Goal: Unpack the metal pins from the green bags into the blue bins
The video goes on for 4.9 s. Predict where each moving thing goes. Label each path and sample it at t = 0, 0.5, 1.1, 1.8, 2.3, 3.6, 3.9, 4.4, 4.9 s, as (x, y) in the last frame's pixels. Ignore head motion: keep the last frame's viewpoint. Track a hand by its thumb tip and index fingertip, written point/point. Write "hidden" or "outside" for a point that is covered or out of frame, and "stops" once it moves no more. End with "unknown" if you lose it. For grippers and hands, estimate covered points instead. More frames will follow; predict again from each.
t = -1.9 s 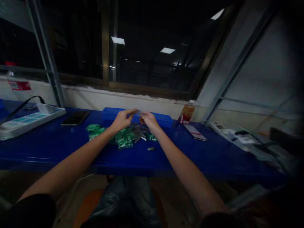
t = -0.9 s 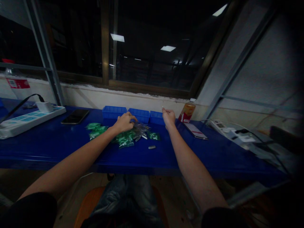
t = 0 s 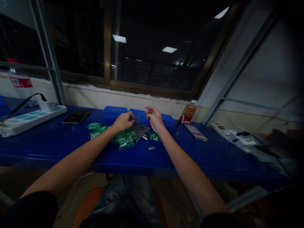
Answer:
small clear plastic bag: (133, 121) (135, 115) (136, 117) (136, 115) (136, 113) (134, 117) (134, 115) stops
left hand: (134, 120)/(134, 119) (134, 117)/(134, 116) (136, 115)/(136, 115) (136, 117)/(134, 120) (134, 115)/(132, 118) (130, 116)/(134, 115) (131, 112)/(136, 111) (132, 110)/(133, 108) (134, 112)/(134, 115)
right hand: (147, 114)/(146, 108) (142, 119)/(140, 112) (137, 118)/(138, 117) (138, 116)/(139, 118) (137, 117)/(137, 119) (141, 120)/(135, 117) (137, 117)/(137, 114) (139, 116)/(139, 116) (143, 118)/(138, 117)

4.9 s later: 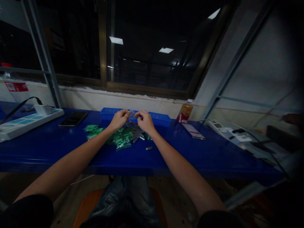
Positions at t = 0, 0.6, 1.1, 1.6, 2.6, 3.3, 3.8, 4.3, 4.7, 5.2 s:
small clear plastic bag: (132, 115) (132, 116) (132, 118) (130, 114) (132, 115) (132, 114) (132, 113) (155, 104) hidden hidden
left hand: (130, 113)/(130, 116) (132, 115)/(132, 115) (133, 117)/(132, 118) (129, 113)/(128, 114) (131, 115)/(131, 114) (131, 118)/(133, 117) (129, 114)/(132, 113) (132, 126)/(129, 121) (129, 126)/(132, 120) (129, 125)/(132, 120)
right hand: (139, 118)/(135, 117) (133, 116)/(133, 118) (133, 118)/(134, 119) (134, 119)/(132, 117) (136, 118)/(131, 116) (135, 115)/(134, 115) (135, 115)/(134, 113) (158, 107)/(157, 106) (144, 114)/(144, 115) (134, 127)/(133, 121)

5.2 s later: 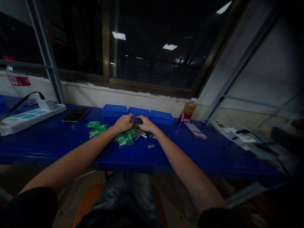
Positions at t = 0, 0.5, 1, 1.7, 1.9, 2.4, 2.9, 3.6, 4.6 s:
small clear plastic bag: (135, 120) (136, 118) (135, 115) (134, 109) (136, 111) (135, 113) (135, 114) (134, 110) (169, 104)
left hand: (132, 122)/(135, 117) (135, 121)/(135, 113) (134, 113)/(135, 112) (134, 111)/(132, 110) (136, 113)/(133, 112) (134, 113)/(134, 112) (132, 112)/(133, 112) (133, 106)/(136, 113) (134, 121)/(133, 120)
right hand: (136, 124)/(135, 118) (139, 118)/(138, 115) (140, 116)/(136, 117) (136, 111)/(135, 112) (138, 110)/(139, 112) (137, 114)/(136, 115) (141, 117)/(136, 115) (138, 114)/(136, 113) (173, 102)/(171, 103)

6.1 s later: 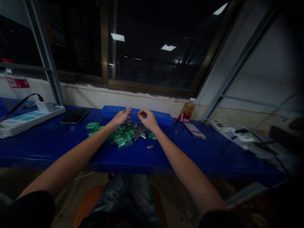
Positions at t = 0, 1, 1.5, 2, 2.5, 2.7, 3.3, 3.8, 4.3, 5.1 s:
small clear plastic bag: (133, 116) (132, 115) (137, 116) (134, 113) (133, 112) (137, 115) (134, 115) (141, 113) (153, 115) hidden
left hand: (132, 108)/(132, 114) (131, 108)/(134, 115) (134, 116)/(136, 115) (130, 115)/(134, 115) (132, 112)/(132, 111) (132, 115)/(134, 114) (132, 112)/(132, 112) (133, 121)/(132, 121) (134, 122)/(135, 124) (133, 112)/(133, 122)
right hand: (139, 116)/(138, 115) (136, 116)/(133, 116) (139, 109)/(135, 117) (136, 114)/(135, 113) (135, 111)/(134, 118) (140, 108)/(135, 117) (140, 119)/(135, 114) (146, 112)/(145, 112) (154, 112)/(154, 113) (137, 116)/(135, 118)

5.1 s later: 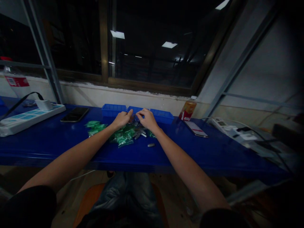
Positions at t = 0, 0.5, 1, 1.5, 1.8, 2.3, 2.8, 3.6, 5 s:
small clear plastic bag: (133, 117) (135, 114) (136, 114) (135, 114) (136, 113) (134, 111) (132, 112) (132, 113) (136, 109)
left hand: (133, 110)/(133, 120) (131, 113)/(132, 115) (134, 114)/(134, 116) (130, 112)/(133, 112) (130, 113)/(134, 113) (130, 111)/(132, 109) (131, 110)/(131, 111) (131, 107)/(133, 113) (134, 113)/(133, 116)
right hand: (137, 114)/(135, 116) (138, 112)/(138, 108) (137, 113)/(137, 115) (140, 107)/(137, 114) (137, 113)/(137, 109) (138, 112)/(137, 113) (135, 113)/(134, 112) (137, 114)/(133, 113) (138, 110)/(139, 111)

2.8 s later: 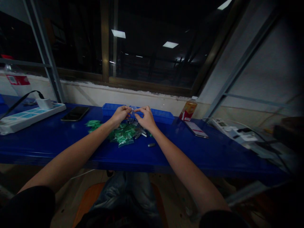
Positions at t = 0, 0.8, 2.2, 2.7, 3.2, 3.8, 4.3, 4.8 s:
small clear plastic bag: (133, 112) (133, 113) (137, 109) (139, 110) (135, 110) (137, 115) (133, 115) (135, 114)
left hand: (132, 110)/(131, 111) (132, 106)/(134, 113) (135, 113)/(134, 115) (134, 113)/(134, 117) unknown
right hand: (135, 113)/(134, 112) (138, 114)/(134, 113) (139, 109)/(140, 111) (142, 108)/(141, 109) (139, 108)/(138, 112) (139, 112)/(139, 112) (138, 117)/(134, 117) (137, 111)/(136, 115)

